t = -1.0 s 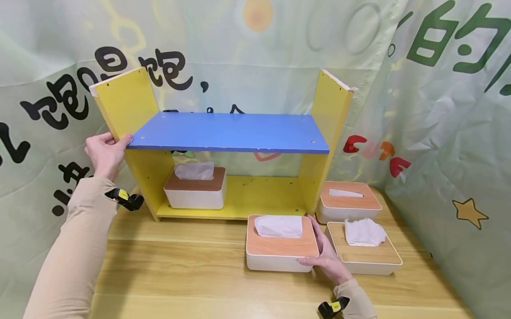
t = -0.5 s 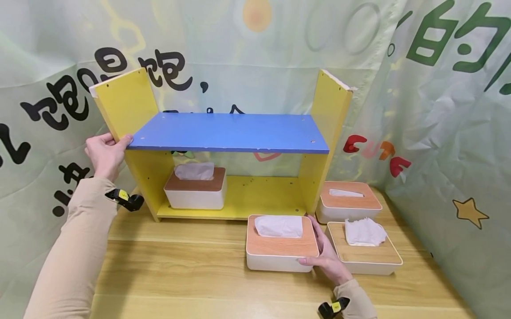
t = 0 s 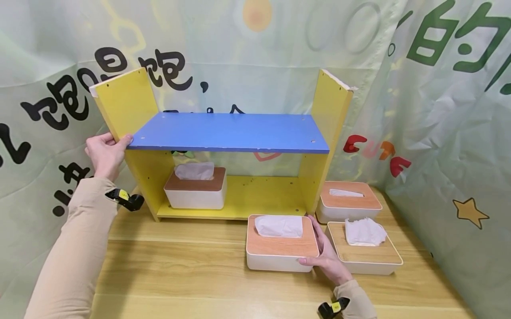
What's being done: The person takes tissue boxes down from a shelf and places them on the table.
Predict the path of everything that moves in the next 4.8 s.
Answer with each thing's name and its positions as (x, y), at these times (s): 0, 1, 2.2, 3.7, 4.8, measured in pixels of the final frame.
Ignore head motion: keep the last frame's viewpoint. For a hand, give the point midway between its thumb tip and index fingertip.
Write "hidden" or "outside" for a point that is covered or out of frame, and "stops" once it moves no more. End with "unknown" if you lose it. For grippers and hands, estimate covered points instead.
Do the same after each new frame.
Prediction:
right hand: (309, 238) (309, 238) (310, 238) (321, 222) (313, 216)

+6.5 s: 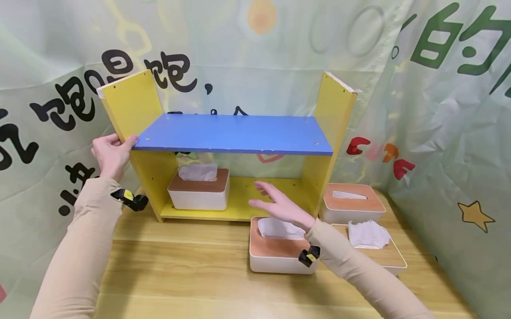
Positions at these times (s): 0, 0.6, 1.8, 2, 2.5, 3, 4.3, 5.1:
right hand: (256, 193) (241, 184) (224, 180) (222, 182) (223, 181) (223, 181) (224, 183) (217, 178)

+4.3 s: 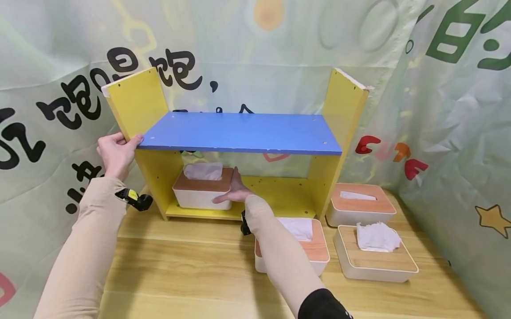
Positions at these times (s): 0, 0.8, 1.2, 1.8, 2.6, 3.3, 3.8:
right hand: (229, 182) (222, 177) (219, 174) (216, 173) (221, 172) (224, 174) (228, 180)

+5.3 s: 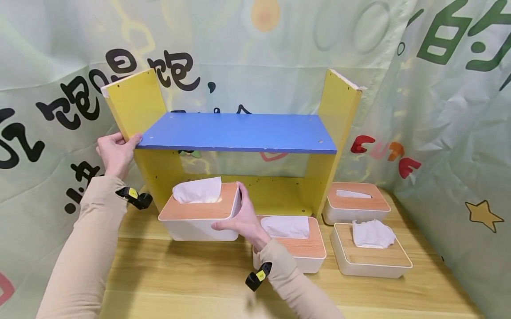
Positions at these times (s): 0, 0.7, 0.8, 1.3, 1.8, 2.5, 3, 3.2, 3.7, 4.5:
white tissue box with wooden lid: (200, 211) (198, 219) (198, 221) (197, 228) (197, 232) (196, 241) stops
right hand: (229, 202) (228, 211) (228, 213) (227, 220) (225, 226) (224, 234) stops

